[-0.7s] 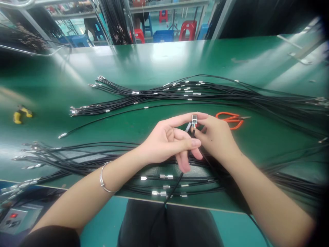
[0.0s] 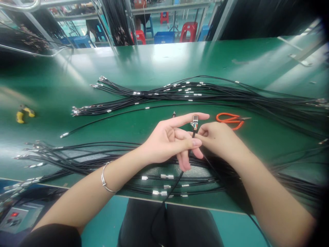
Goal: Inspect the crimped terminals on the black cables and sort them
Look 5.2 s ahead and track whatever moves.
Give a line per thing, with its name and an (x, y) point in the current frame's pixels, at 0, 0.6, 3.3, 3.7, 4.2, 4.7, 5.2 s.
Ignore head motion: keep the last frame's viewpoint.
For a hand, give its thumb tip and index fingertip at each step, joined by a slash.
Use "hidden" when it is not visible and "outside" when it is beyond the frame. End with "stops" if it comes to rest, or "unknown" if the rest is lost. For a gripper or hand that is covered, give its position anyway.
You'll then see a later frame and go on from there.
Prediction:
black cable with crimped terminals: (180, 105) (180, 105) (218, 74) (141, 205) (146, 207) (152, 207) (155, 207)
left hand: (206, 143)/(209, 117) (205, 140)/(206, 115) (119, 96)/(134, 95) (171, 146)/(178, 150) (177, 117)/(179, 125) (189, 130)/(190, 139) (188, 152)/(186, 161)

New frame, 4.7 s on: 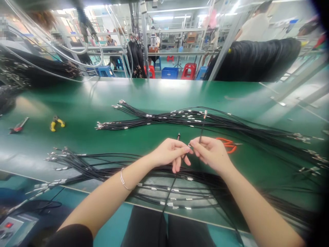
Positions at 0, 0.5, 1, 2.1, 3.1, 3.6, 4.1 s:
left hand: (193, 148)/(194, 156) (192, 165)/(190, 174) (188, 159)/(191, 153) (192, 151)/(190, 147) (202, 170)/(204, 156) (203, 169)/(206, 157) (204, 169)/(206, 158)
right hand: (190, 142)/(190, 148) (198, 135)/(199, 141) (193, 141)/(187, 140) (183, 162)/(187, 159) (196, 143)/(204, 154) (194, 144)/(205, 155) (192, 146)/(202, 155)

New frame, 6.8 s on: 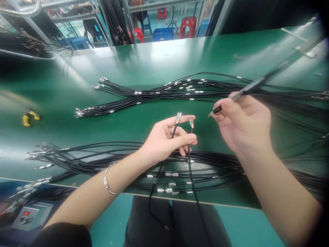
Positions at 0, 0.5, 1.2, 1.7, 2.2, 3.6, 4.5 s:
black craft knife: (250, 89) (263, 121) (261, 123) (258, 123) (254, 123) (260, 118) (261, 123)
right hand: (221, 100)/(228, 100) (230, 111)/(226, 110) (235, 114)/(225, 115) (221, 116)/(219, 118) (217, 116)/(209, 117) (210, 117)/(215, 115) (212, 117)/(211, 115)

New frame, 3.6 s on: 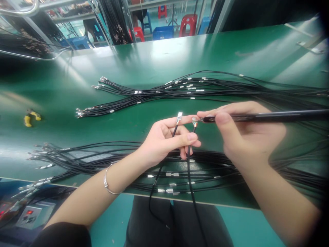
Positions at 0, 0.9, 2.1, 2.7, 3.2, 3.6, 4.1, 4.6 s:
black craft knife: (263, 117) (265, 122) (257, 107) (264, 104) (188, 120) (176, 133) stops
black cable with crimped terminals: (150, 205) (149, 205) (149, 206) (151, 205) (152, 208) (194, 244) (175, 177) (169, 183)
left hand: (201, 138)/(202, 119) (201, 140)/(199, 119) (204, 142)/(199, 121) (204, 140)/(201, 118) (192, 128)/(188, 105) (168, 105)/(163, 86) (24, 138)/(21, 156) (76, 126)/(82, 139)
right hand: (211, 116)/(216, 114) (213, 116)/(212, 115) (207, 111)/(205, 117) (227, 97)/(220, 97) (191, 121)/(187, 108) (197, 129)/(195, 134) unknown

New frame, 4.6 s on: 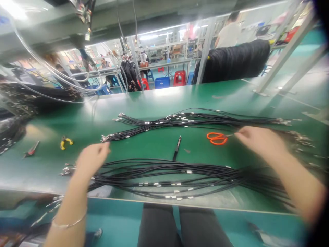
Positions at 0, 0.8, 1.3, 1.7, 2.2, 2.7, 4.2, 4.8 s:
black cable with crimped terminals: hidden (203, 116) (177, 201) (175, 201) (173, 199) (166, 201) (163, 206) (163, 204)
left hand: (111, 145)/(110, 155) (149, 123)/(157, 128) (173, 148)/(172, 152) (178, 138)/(179, 139) (188, 147)/(188, 154) (185, 147)/(185, 145) (181, 142)/(181, 145) (191, 156)/(191, 161)

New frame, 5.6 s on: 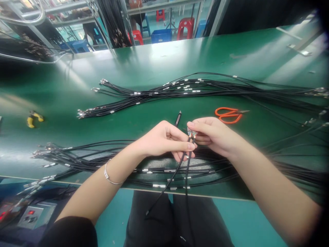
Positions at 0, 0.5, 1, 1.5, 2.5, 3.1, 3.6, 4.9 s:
black craft knife: (178, 119) (178, 119) (178, 119) (178, 119) (178, 119) (174, 121) (203, 97) (235, 135)
black cable with crimped terminals: (150, 210) (150, 212) (149, 211) (151, 210) (157, 207) (157, 206) (157, 202) (155, 198)
left hand: (198, 149)/(196, 153) (199, 150)/(197, 155) (198, 151)/(198, 155) (197, 150)/(199, 154) (183, 123)/(184, 123) (193, 136)/(193, 111) (195, 133)/(194, 120) (197, 140)/(196, 126)
right hand: (187, 124)/(202, 135) (185, 126)/(199, 137) (186, 127)/(201, 137) (185, 128)/(202, 137) (183, 147)/(180, 152) (183, 129)/(176, 124) (200, 106)/(197, 104) (201, 128)/(198, 124)

